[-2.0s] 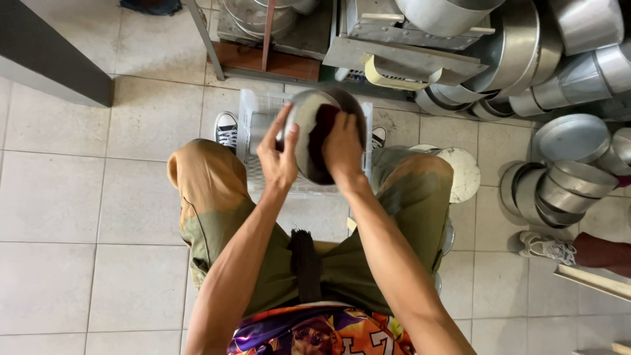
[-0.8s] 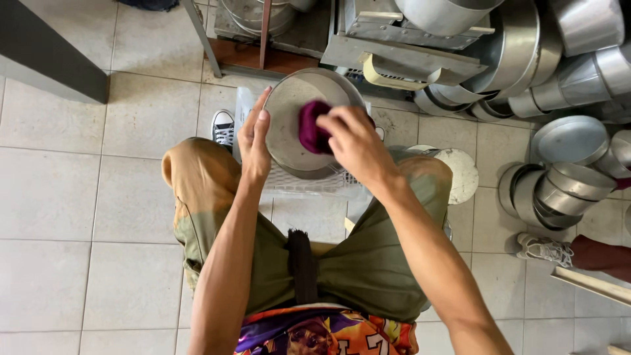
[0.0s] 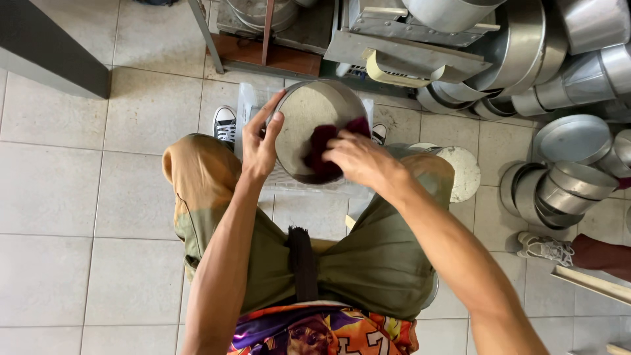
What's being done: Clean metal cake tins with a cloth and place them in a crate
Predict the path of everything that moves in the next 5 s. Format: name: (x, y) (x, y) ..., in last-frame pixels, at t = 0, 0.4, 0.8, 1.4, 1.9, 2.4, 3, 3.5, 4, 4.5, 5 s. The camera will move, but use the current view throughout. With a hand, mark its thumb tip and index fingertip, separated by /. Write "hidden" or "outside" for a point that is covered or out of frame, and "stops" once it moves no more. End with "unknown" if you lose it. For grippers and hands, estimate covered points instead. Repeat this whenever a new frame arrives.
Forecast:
maroon cloth: (325, 148) (310, 138) (299, 154) (314, 154) (320, 177) (322, 170) (309, 166) (311, 163) (340, 162) (312, 159) (284, 169)
round metal cake tin: (317, 131) (319, 157) (316, 133) (280, 104) (302, 130) (310, 130) (305, 132) (309, 129) (326, 130) (290, 125) (287, 130)
round metal cake tin: (258, 124) (258, 124) (258, 124) (258, 124) (258, 124) (258, 124) (258, 124) (258, 124) (269, 129) (264, 121) (258, 111)
left hand: (281, 113)/(283, 88) (294, 117)/(301, 106) (298, 118)/(294, 97) (269, 98)/(251, 79) (268, 101)/(262, 85) (248, 99)/(258, 93) (267, 101)/(277, 97) (259, 128)/(255, 122) (278, 146)/(258, 133) (268, 138)/(272, 138) (269, 133)/(255, 118)
right hand: (344, 163)/(330, 163) (321, 137)/(314, 134) (295, 172)/(286, 154) (320, 159)/(315, 147) (308, 146)/(309, 143) (322, 137)/(330, 140) (309, 141)/(314, 142) (314, 137)/(317, 139) (342, 138)/(351, 138) (311, 133)/(323, 133) (270, 138)/(274, 134)

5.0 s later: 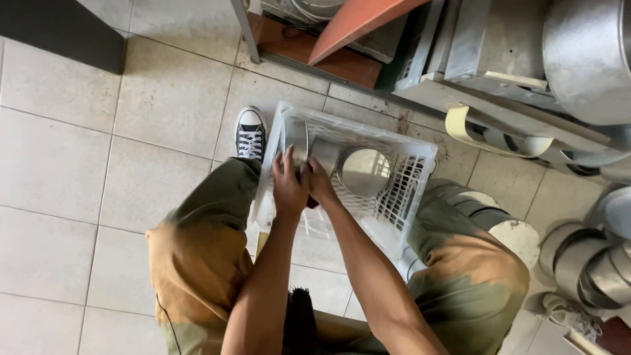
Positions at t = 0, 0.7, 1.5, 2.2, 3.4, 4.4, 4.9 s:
maroon cloth: (312, 200) (319, 184) (309, 182) (353, 188) (327, 186) (338, 185) (356, 218)
round metal cake tin: (323, 155) (319, 146) (305, 138) (306, 141) (306, 136) (305, 148) (305, 148)
round metal cake tin: (364, 171) (364, 171) (364, 171) (372, 148) (327, 143) (326, 147) (325, 152)
left hand: (303, 166)/(290, 144) (298, 164)/(288, 142) (297, 163)/(311, 154) (305, 158)/(311, 153) (298, 179)/(311, 149) (297, 187)/(308, 164) (308, 212)/(306, 203)
right hand: (302, 164)/(308, 154) (327, 163)/(324, 165) (303, 164)/(307, 153) (378, 172)/(358, 172) (330, 163)/(331, 157) (337, 161)/(346, 155) (347, 192)/(351, 192)

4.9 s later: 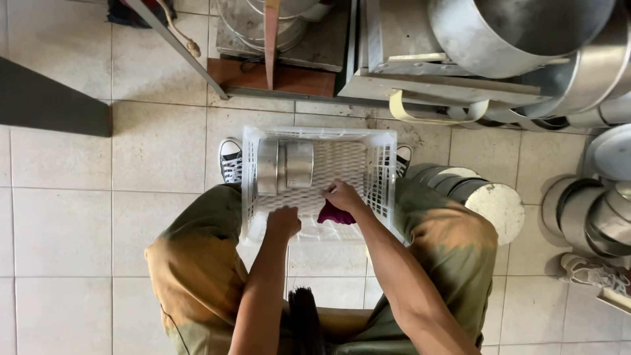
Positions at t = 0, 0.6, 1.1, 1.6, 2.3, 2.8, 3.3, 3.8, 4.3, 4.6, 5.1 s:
maroon cloth: (335, 213) (478, 159) (543, 275) (529, 273) (524, 285) (382, 242) (388, 261) (385, 259) (432, 268) (414, 259) (367, 226)
larger stained metal cake tin: (495, 212) (495, 212) (494, 213) (508, 219) (451, 190) (296, 192) (339, 152) (326, 193) (350, 217) (334, 239) (338, 223)
left hand: (299, 221)/(296, 213) (458, 172)/(458, 145) (488, 204)/(465, 190) (502, 205)/(479, 194) (396, 211)/(387, 144) (261, 241)/(267, 201) (298, 214)/(276, 161) (294, 247)/(291, 233) (303, 232)/(319, 220) (271, 190)/(306, 179) (317, 200)/(314, 236)
right hand: (320, 190)/(327, 190) (488, 207)/(515, 178) (570, 255)/(553, 252) (552, 246)/(546, 241) (539, 280)/(549, 244) (364, 299)/(368, 231) (392, 270)/(420, 217) (358, 290)/(390, 250) (421, 234)/(389, 183) (409, 203)/(394, 210) (378, 219)/(398, 181)

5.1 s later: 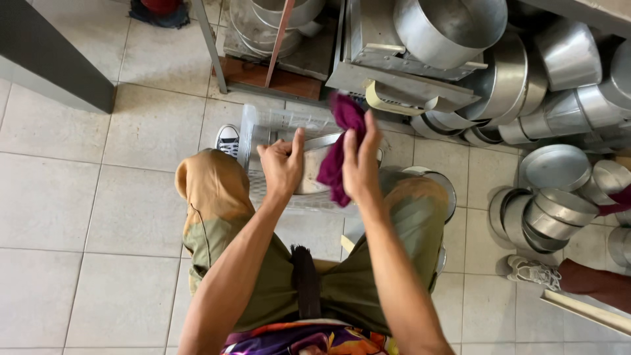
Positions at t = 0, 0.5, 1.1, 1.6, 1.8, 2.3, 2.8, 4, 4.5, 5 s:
maroon cloth: (341, 148) (320, 163) (310, 169) (345, 179) (318, 180) (374, 189) (382, 204) (370, 219) (370, 217) (354, 223)
larger stained metal cake tin: (317, 165) (306, 171) (349, 158) (312, 180) (302, 170) (327, 191) (338, 214) (322, 217) (320, 215) (333, 226)
left hand: (303, 135)/(298, 169) (304, 134)/(298, 168) (297, 140)/(294, 169) (286, 139)/(279, 174) (298, 147)/(288, 179) (289, 155)/(296, 156) (306, 169)/(301, 209) (287, 177)/(282, 211) (288, 170)/(281, 204) (337, 188)/(325, 215)
right hand: (350, 134)/(365, 116) (329, 142)/(327, 124) (307, 157)/(314, 132) (351, 165)/(361, 136) (314, 173)/(318, 143) (372, 161)/(368, 156) (396, 183)/(385, 165) (373, 193)/(363, 173) (369, 186)/(361, 174) (359, 185)/(364, 194)

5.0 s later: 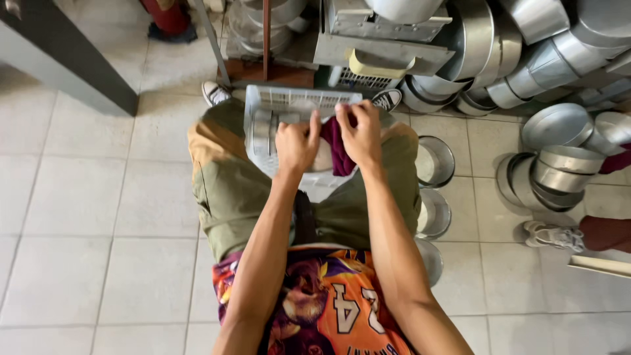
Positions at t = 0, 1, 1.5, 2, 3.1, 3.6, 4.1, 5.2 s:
maroon cloth: (339, 146) (311, 140) (319, 138) (371, 129) (319, 109) (342, 88) (321, 93) (331, 83)
larger stained metal cake tin: (321, 154) (306, 151) (298, 149) (317, 143) (300, 132) (305, 103) (297, 113) (304, 100)
left hand: (320, 116)/(314, 146) (303, 106)/(297, 135) (287, 104)/(287, 136) (263, 108)/(263, 134) (298, 88)/(300, 115) (273, 73)/(270, 96) (282, 82)/(274, 106) (288, 79)/(283, 105)
right hand: (337, 106)/(344, 119) (306, 137)/(313, 111) (325, 126)/(329, 102) (366, 109)/(356, 101) (312, 108)/(307, 83) (347, 76)/(338, 60) (324, 80)/(317, 63) (331, 77)/(329, 65)

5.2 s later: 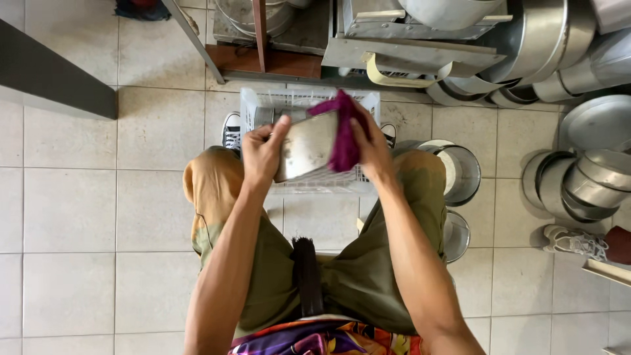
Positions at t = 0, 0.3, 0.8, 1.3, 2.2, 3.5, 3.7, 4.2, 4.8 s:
maroon cloth: (344, 130) (327, 130) (383, 137) (314, 132) (373, 146) (343, 144) (386, 148) (349, 146) (388, 139)
larger stained metal cake tin: (309, 146) (314, 147) (322, 148) (320, 150) (317, 153) (303, 160) (313, 150) (316, 156) (325, 136)
left hand: (288, 120)/(284, 150) (309, 124)/(298, 149) (269, 120)/(278, 129) (294, 128)/(295, 159) (272, 116)/(273, 143) (267, 123)/(259, 155) (260, 118)/(265, 139) (314, 136)/(292, 147) (261, 119)/(284, 123)
right hand: (344, 125)/(341, 103) (304, 154)/(315, 120) (379, 121)/(370, 110) (308, 152)/(304, 122) (362, 137)/(367, 113) (342, 132)/(335, 110) (373, 129)/(363, 116) (350, 140)/(351, 117) (388, 115)/(372, 109)

